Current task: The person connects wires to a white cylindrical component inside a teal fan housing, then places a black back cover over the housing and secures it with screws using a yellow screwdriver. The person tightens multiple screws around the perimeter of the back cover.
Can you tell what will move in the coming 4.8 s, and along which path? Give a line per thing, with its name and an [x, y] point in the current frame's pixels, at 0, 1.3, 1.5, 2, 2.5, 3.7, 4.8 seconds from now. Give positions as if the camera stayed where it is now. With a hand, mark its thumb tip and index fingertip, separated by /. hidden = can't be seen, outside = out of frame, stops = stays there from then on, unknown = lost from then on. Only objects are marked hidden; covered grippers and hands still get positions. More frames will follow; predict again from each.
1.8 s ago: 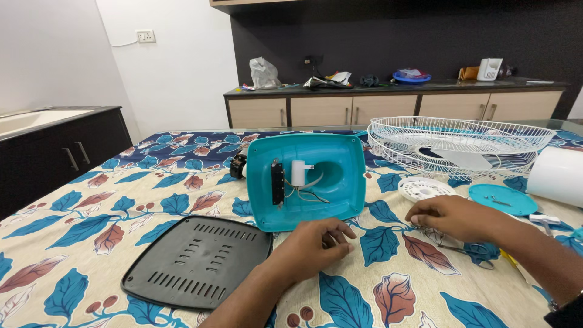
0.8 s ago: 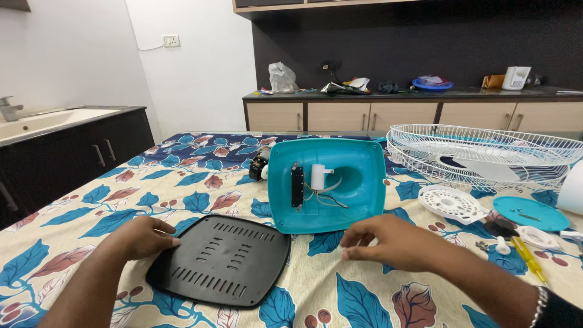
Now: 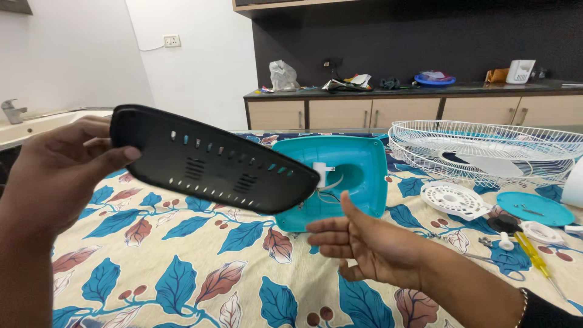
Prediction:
black vented back cover: [215, 162] [330, 182] [329, 182] [330, 182] [331, 184] [332, 189] [326, 190]
left hand: [134, 155]/[137, 141] [275, 199]/[265, 186] [274, 194]/[265, 183] [279, 190]/[268, 165] [275, 189]/[268, 165] [288, 204]/[265, 163] [336, 162]/[322, 117]
right hand: [346, 195]/[315, 232] [389, 189]/[391, 171] [387, 188]/[389, 170] [387, 187]/[389, 174] [386, 187]/[386, 177] [387, 185]/[379, 185] [366, 182]/[368, 191]

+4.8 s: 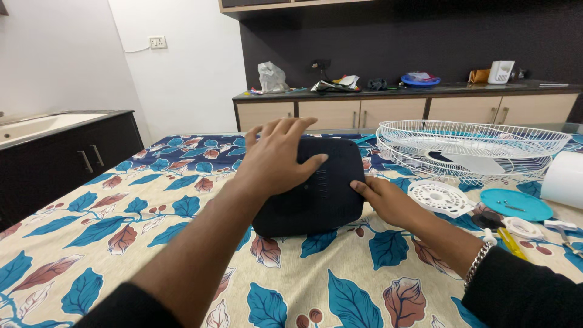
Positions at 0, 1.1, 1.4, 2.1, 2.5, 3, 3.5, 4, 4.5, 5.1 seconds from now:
small silver screw: hidden hidden hidden hidden hidden hidden hidden [368, 178] [352, 152] [347, 148]
left hand: [323, 164]/[309, 119] [341, 171]/[317, 144] [341, 170]/[317, 143] [342, 167]/[315, 141] [344, 163]/[315, 143] [345, 164]/[315, 143] stops
right hand: [354, 183]/[356, 192] [447, 219]/[445, 210] [434, 234]/[431, 227] [434, 228]/[439, 227] [409, 188]/[409, 186] [376, 247]/[373, 239] [387, 240]/[387, 240] [372, 182]/[373, 183] [363, 152]/[355, 151] [355, 147]/[350, 148]

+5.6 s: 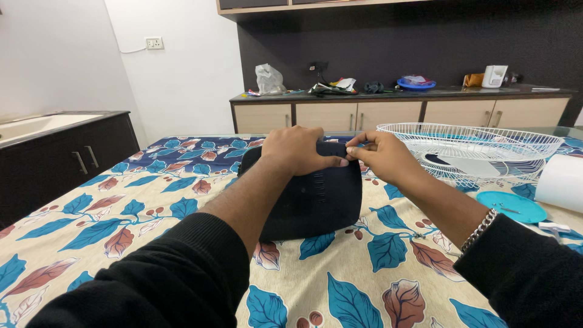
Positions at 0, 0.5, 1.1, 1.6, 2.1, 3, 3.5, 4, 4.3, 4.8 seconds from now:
yellow screwdriver: [511, 251] [511, 251] [511, 251] [511, 251] [516, 257] [482, 192] [385, 158] [374, 161] stops
left hand: [347, 169]/[316, 150] [347, 168]/[322, 145] [347, 171]/[336, 142] [350, 169]/[348, 147] stops
right hand: [349, 152]/[350, 150] [360, 147]/[361, 152] [474, 223]/[503, 226] [492, 242]/[516, 237] [495, 238]/[511, 238] [474, 192]/[472, 193] [389, 168]/[389, 150] [379, 174]/[373, 152] stops

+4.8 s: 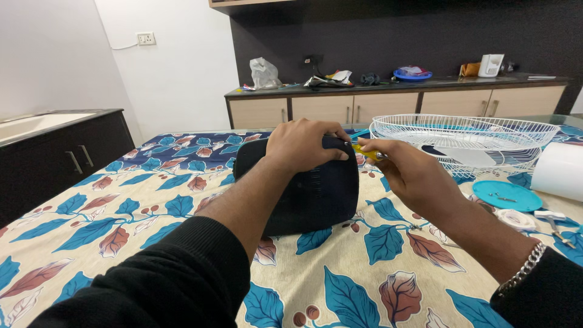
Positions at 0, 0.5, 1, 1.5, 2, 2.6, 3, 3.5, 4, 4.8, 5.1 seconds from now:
yellow screwdriver: [367, 152] [363, 147] [357, 150] [360, 155] [359, 146] [355, 146] [357, 148] [357, 151] [365, 144] [362, 150] [372, 151]
right hand: [377, 166]/[368, 144] [374, 162]/[362, 140] [365, 169]/[356, 144] [367, 170]/[356, 148] [369, 164]/[358, 144] [369, 163]/[351, 146] [367, 169]/[348, 161] [367, 175]/[355, 169] [361, 157]/[360, 133] [367, 162]/[384, 159] [366, 166]/[383, 149]

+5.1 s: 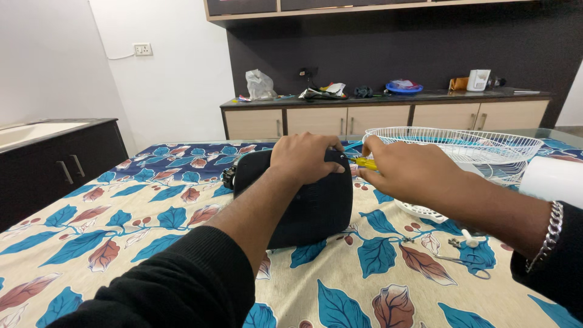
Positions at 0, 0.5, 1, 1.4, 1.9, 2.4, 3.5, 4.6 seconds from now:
yellow screwdriver: [366, 163] [371, 164] [363, 165] [365, 169] [356, 161] [353, 158] stops
right hand: [361, 178]/[378, 161] [362, 169]/[376, 166] [363, 173]/[377, 174] [364, 164]/[357, 180] [360, 170]/[376, 169] [355, 160]/[362, 178] [356, 168]/[355, 177] [356, 166]/[356, 179]

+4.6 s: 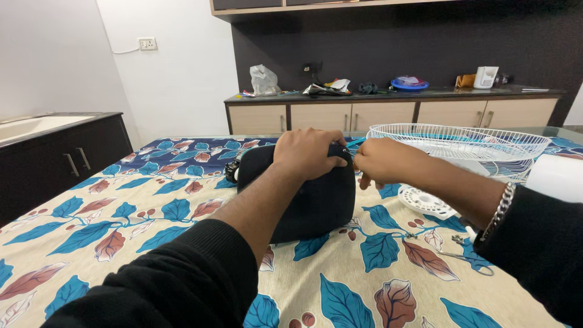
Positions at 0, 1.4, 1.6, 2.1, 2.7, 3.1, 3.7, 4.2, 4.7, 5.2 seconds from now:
yellow screwdriver: [352, 155] [430, 224] [426, 224] [422, 220] [399, 199] [365, 212] [306, 165] [274, 153] stops
small silver screw: hidden hidden hidden hidden hidden [348, 228] [279, 176] [253, 167] [254, 163] [257, 163]
left hand: [343, 167]/[340, 144] [344, 164]/[343, 152] [345, 165]/[344, 152] [317, 119]/[311, 104] [243, 177]/[230, 152] [246, 170]/[244, 146] [254, 173]/[245, 151] [254, 176]/[243, 153] stops
right hand: [358, 162]/[358, 175] [416, 243]/[415, 232] [413, 240]/[414, 233] [408, 229]/[420, 238] [380, 210]/[386, 216] [350, 224]/[349, 225] [291, 173]/[284, 171] [258, 163]/[255, 165] [258, 161]/[255, 161] [259, 163]/[271, 165]

